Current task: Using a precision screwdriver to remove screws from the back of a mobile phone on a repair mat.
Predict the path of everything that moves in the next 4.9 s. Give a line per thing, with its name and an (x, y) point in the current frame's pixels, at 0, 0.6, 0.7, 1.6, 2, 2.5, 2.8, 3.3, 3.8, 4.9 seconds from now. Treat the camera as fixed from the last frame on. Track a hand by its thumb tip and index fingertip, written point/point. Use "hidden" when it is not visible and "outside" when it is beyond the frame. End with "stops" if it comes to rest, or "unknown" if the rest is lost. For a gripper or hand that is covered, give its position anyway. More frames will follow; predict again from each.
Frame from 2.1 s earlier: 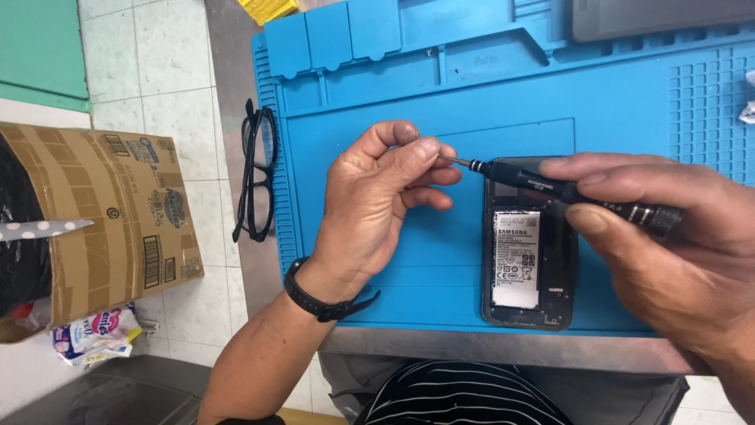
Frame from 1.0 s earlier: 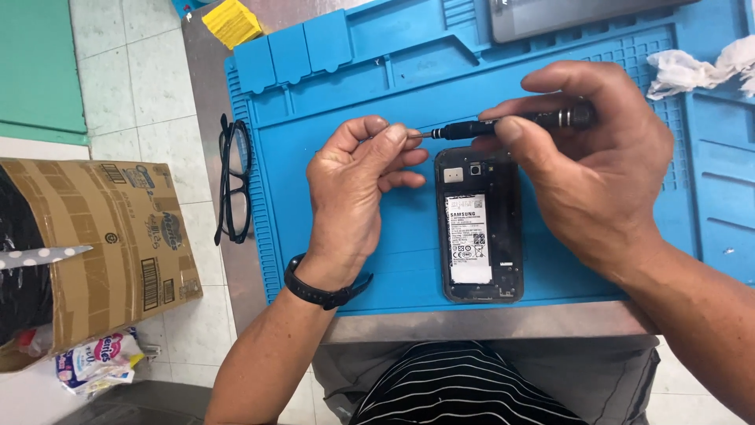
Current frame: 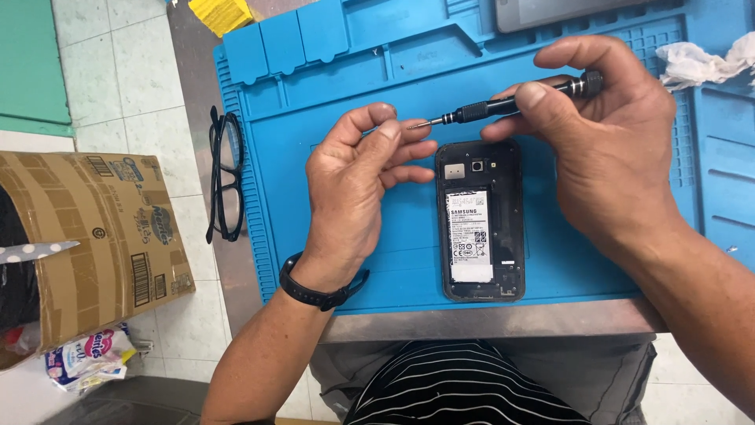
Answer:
black precision screwdriver: (510, 105) (510, 106) (509, 106) (514, 112) (510, 112) (508, 110) (506, 109) (506, 108) (510, 108) (535, 132)
left hand: (391, 124)/(398, 116) (397, 126)/(395, 118) (399, 128)/(397, 118) (400, 130)/(399, 121) (400, 130)/(400, 123) (380, 125)/(396, 120) (382, 127)/(394, 117) (391, 128)/(395, 119) (405, 132)/(401, 124) (375, 125)/(368, 105)
right hand: (522, 89)/(540, 64) (523, 86)/(545, 64) (523, 86)/(546, 60) (525, 93)/(547, 86) (515, 93)/(543, 93) (518, 86)/(542, 78) (521, 86)/(538, 72) (519, 86)/(538, 69) (519, 86)/(541, 69) (534, 102)/(544, 84)

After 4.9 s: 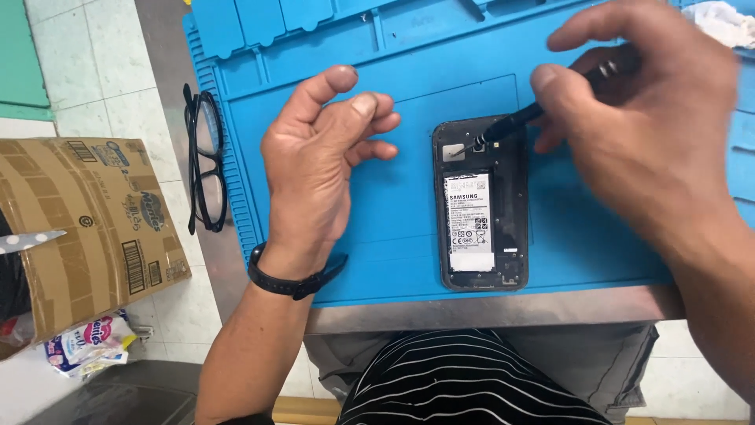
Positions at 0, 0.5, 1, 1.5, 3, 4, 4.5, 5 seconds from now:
black precision screwdriver: (545, 105) (540, 97) (539, 94) (537, 97) (535, 103) (572, 110) (538, 132) (536, 132)
left hand: (365, 100)/(356, 78) (377, 134)/(380, 126) (354, 142)/(361, 134) (378, 151)/(385, 139) (369, 113)/(376, 141) (383, 116)/(397, 147) stops
right hand: (544, 70)/(557, 49) (534, 59)/(549, 55) (534, 53)/(551, 45) (533, 58)/(547, 51) (528, 67)/(545, 54) (608, 80)/(640, 37) (541, 131)/(596, 90) (536, 132)/(595, 87)

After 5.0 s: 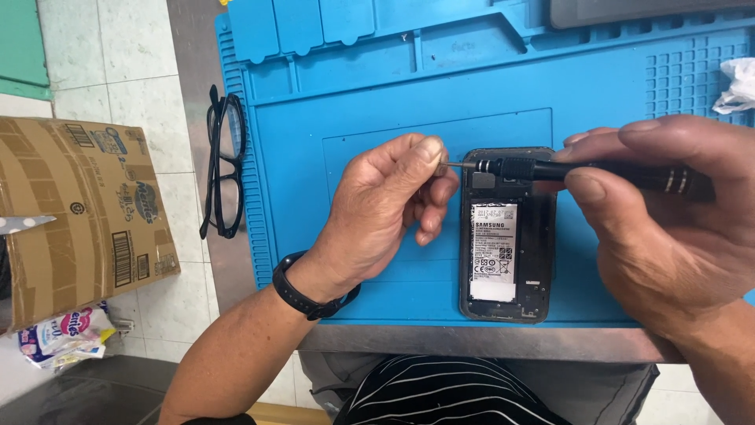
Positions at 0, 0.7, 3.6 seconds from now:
black precision screwdriver: (580, 174) (571, 181) (564, 191)
right hand: (580, 174)/(646, 138) (542, 181)/(614, 150) (540, 204)/(571, 146)

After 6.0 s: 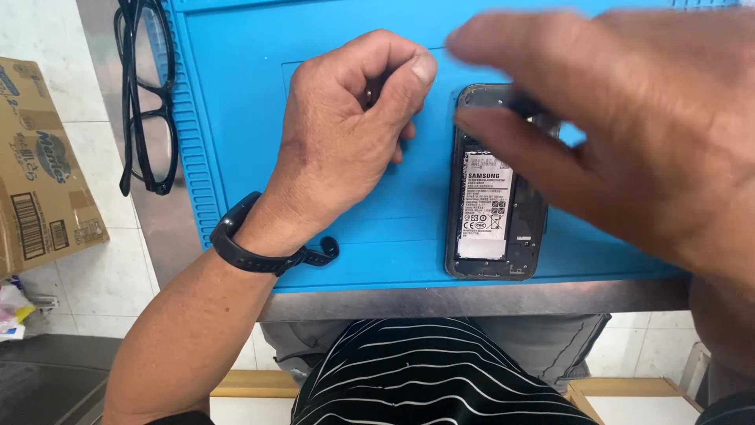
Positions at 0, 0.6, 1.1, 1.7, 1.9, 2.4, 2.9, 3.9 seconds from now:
black precision screwdriver: hidden hidden hidden (576, 95) (701, 51) outside (635, 53) (645, 65)
Samsung phone with exposed battery: (500, 184) (500, 184) (500, 184) (505, 179) (510, 180) (532, 184) (504, 178) (508, 185)
left hand: (427, 60)/(432, 91) (421, 63)/(432, 92) (424, 68)/(432, 95) (425, 69)/(433, 98) (425, 70)/(436, 96) (473, 108)/(539, 24) (441, 74)/(482, 8) (461, 105)/(479, 79)

